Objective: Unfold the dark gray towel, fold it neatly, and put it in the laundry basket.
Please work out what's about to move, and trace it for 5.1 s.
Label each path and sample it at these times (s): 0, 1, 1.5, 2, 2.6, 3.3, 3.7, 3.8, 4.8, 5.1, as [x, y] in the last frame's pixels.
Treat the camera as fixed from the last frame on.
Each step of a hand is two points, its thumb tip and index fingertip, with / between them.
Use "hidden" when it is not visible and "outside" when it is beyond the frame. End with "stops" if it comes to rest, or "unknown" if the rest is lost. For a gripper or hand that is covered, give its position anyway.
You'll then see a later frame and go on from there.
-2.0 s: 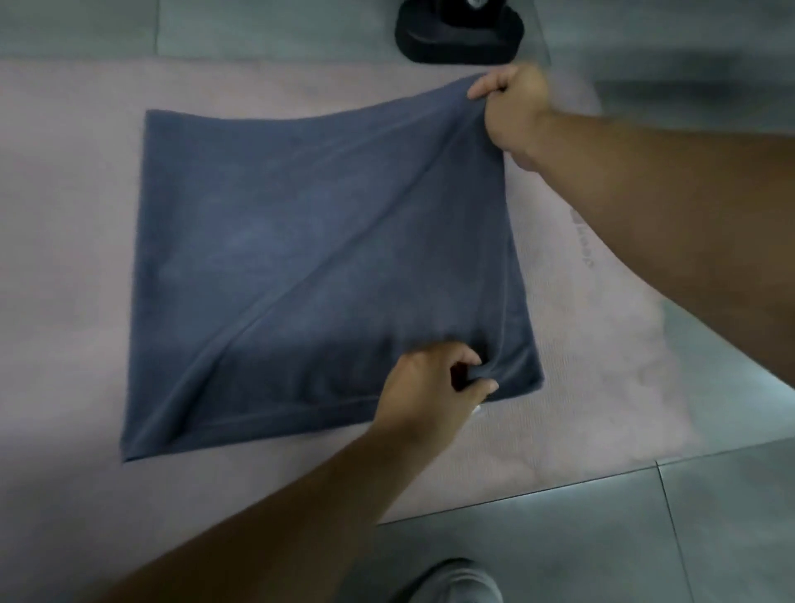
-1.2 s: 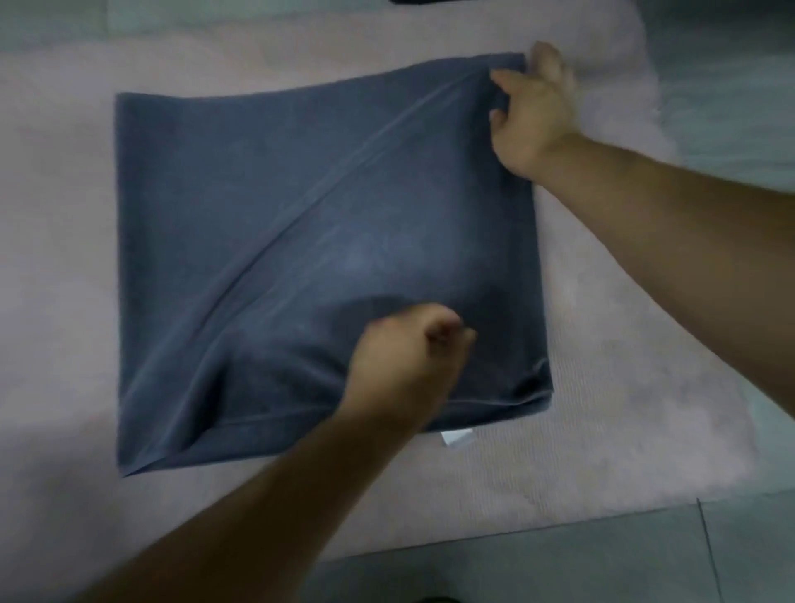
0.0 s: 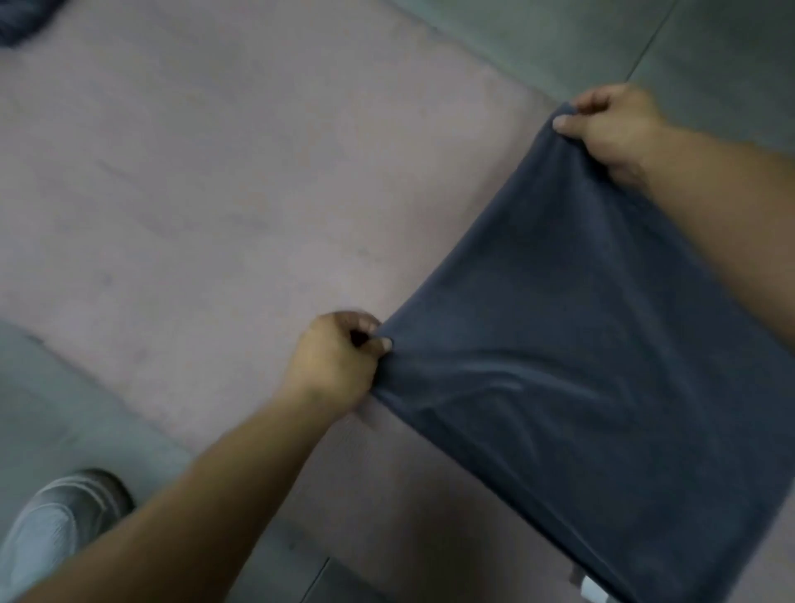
dark gray towel with white logo: [596, 373] [497, 278] [505, 293] [510, 290] [484, 303] [467, 302] [462, 290] [477, 288] [561, 335] [563, 333]
left hand: [384, 340]/[386, 349] [399, 386]/[399, 383] [391, 413]/[389, 403] [331, 368]/[331, 346] [304, 355]/[294, 340] [222, 272]/[226, 283] [218, 274]/[224, 289] [232, 284]/[237, 298] [574, 545]/[566, 535] [588, 532]/[560, 527]
right hand: [550, 120]/[558, 115] [464, 469]/[485, 447] [480, 485]/[486, 490] [469, 475]/[481, 479] [357, 380]/[362, 380] [411, 92]/[403, 77] [439, 60]/[431, 55] [467, 57]/[467, 67] [730, 271]/[694, 253] [720, 275]/[694, 260]

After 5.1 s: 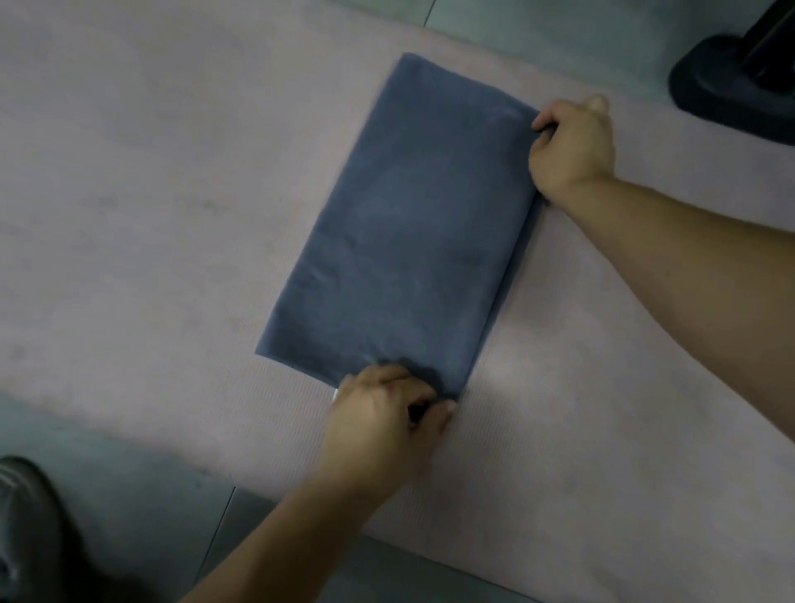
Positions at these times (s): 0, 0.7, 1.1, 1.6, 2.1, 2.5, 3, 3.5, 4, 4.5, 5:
dark gray towel with white logo: [410, 230] [414, 245] [409, 247] [416, 231] [422, 229] [437, 263] [455, 263] [453, 262] [453, 262] [455, 254] [469, 227]
left hand: [445, 398]/[433, 404] [358, 170]/[339, 151] [411, 102]/[389, 102] [286, 227]/[278, 225] [341, 146]/[308, 153] [319, 193]/[297, 209] [349, 144]/[321, 135] [399, 287]/[396, 223] [373, 335]/[386, 319] [374, 337]/[386, 302] [395, 193]/[397, 193]
right hand: [555, 138]/[534, 132] [478, 200]/[513, 208] [429, 361]/[447, 336] [592, 185]/[582, 204] [540, 249]/[536, 260] [602, 270]/[596, 285] [631, 247]/[632, 256] [460, 322]/[480, 274] [475, 387]/[490, 364] [502, 361]/[504, 360] [559, 249]/[555, 260]

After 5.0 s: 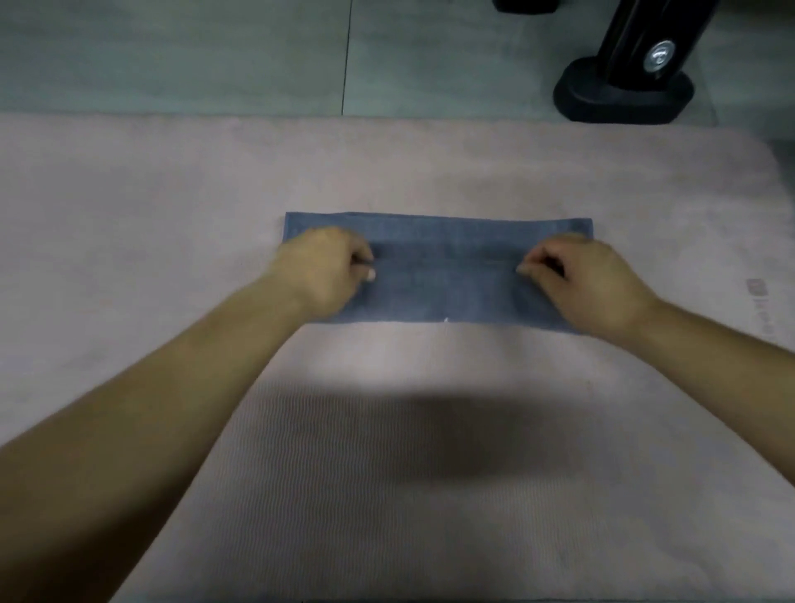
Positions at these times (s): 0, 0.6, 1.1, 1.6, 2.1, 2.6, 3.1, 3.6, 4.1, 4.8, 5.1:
dark gray towel with white logo: [441, 271] [442, 251] [441, 253] [446, 252] [463, 244] [506, 244] [503, 250] [509, 241] [515, 302] [508, 307] [446, 317]
left hand: [367, 263]/[368, 261] [374, 213]/[368, 207] [381, 256]/[351, 212] [315, 245]/[277, 207] [321, 202]/[333, 222] [475, 265]/[461, 244] [438, 233]/[413, 247] [431, 221]/[457, 246] [495, 296]/[479, 280] [509, 291]/[484, 305] [420, 293]/[408, 306]
right hand: [524, 266]/[524, 276] [471, 250]/[478, 225] [496, 256]/[504, 211] [373, 276]/[375, 241] [367, 288]/[376, 204] [481, 303]/[488, 262] [472, 293]/[479, 268] [465, 260]/[479, 236] [533, 303]/[508, 286] [531, 283]/[537, 277] [468, 297]/[482, 268]

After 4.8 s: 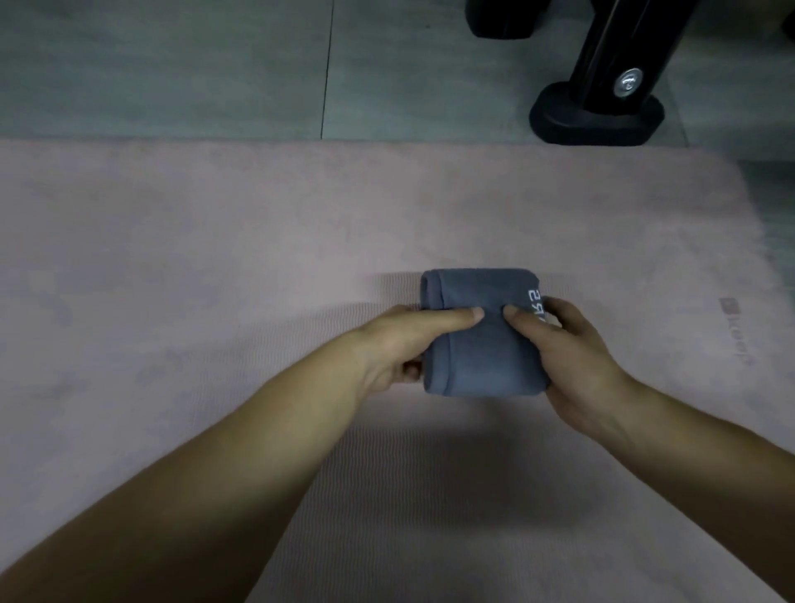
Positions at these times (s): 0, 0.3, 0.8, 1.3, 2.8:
dark gray towel with white logo: [484, 332] [418, 347] hidden hidden hidden
left hand: [484, 318]/[462, 329] [393, 323]/[384, 333] unknown
right hand: [505, 309]/[513, 301] [441, 326]/[456, 295] unknown

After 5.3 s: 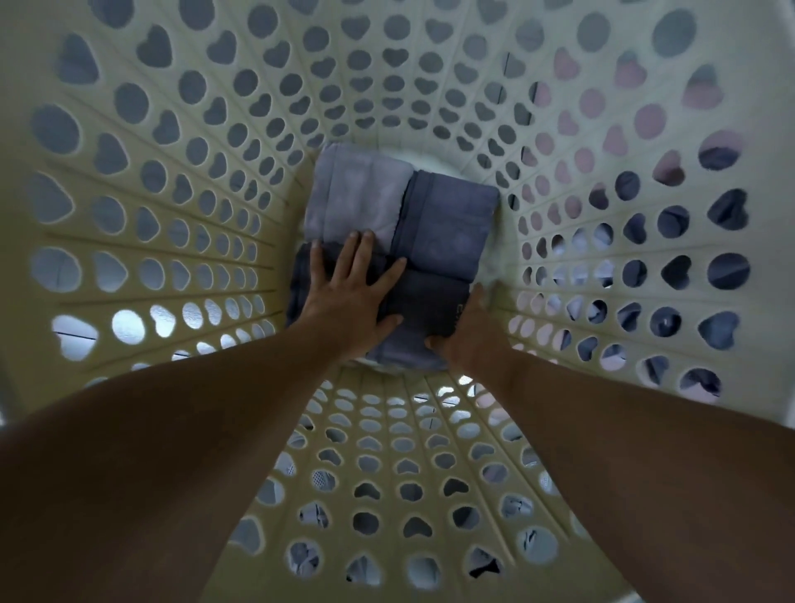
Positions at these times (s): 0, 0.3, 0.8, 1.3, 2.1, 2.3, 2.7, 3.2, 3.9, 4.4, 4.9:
dark gray towel: [723, 288] [723, 288] [723, 288] [723, 288] [724, 306] [763, 330] outside outside outside outside outside
left hand: [402, 313]/[400, 253] [430, 259]/[420, 220] unknown
right hand: [436, 331]/[477, 287] [479, 327]/[487, 308] unknown

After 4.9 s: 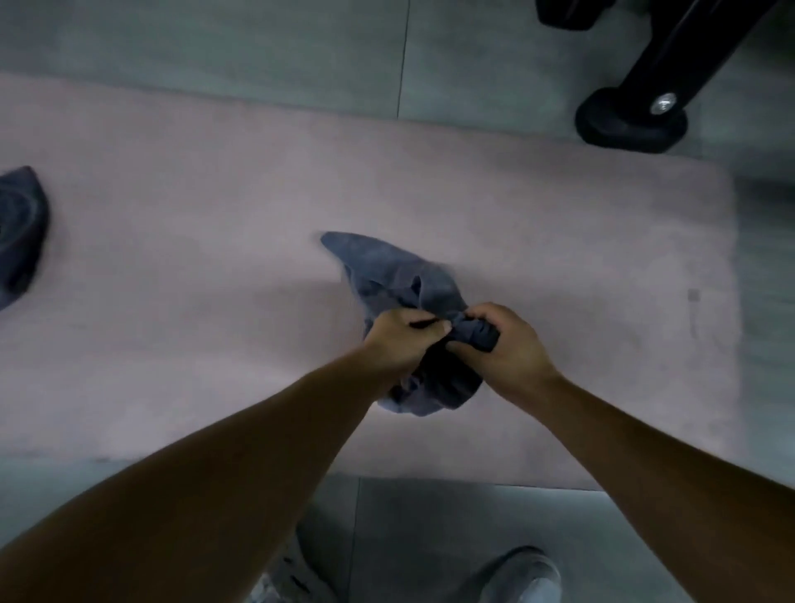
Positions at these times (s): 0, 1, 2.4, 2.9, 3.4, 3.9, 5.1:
dark gray towel: [420, 326] [434, 377] [437, 352] [439, 341] [457, 320] [429, 308] [275, 285]
left hand: [448, 324]/[451, 333] [382, 313]/[392, 339] [382, 256]/[389, 264] [417, 341]/[382, 311] [435, 316]/[428, 313] [412, 258]/[407, 242] [196, 312]/[219, 326]
right hand: [448, 346]/[458, 328] [395, 346]/[410, 279] [400, 235]/[408, 243] [454, 376]/[478, 359] [501, 298]/[501, 308] [423, 211]/[422, 215] [221, 128]/[212, 159]

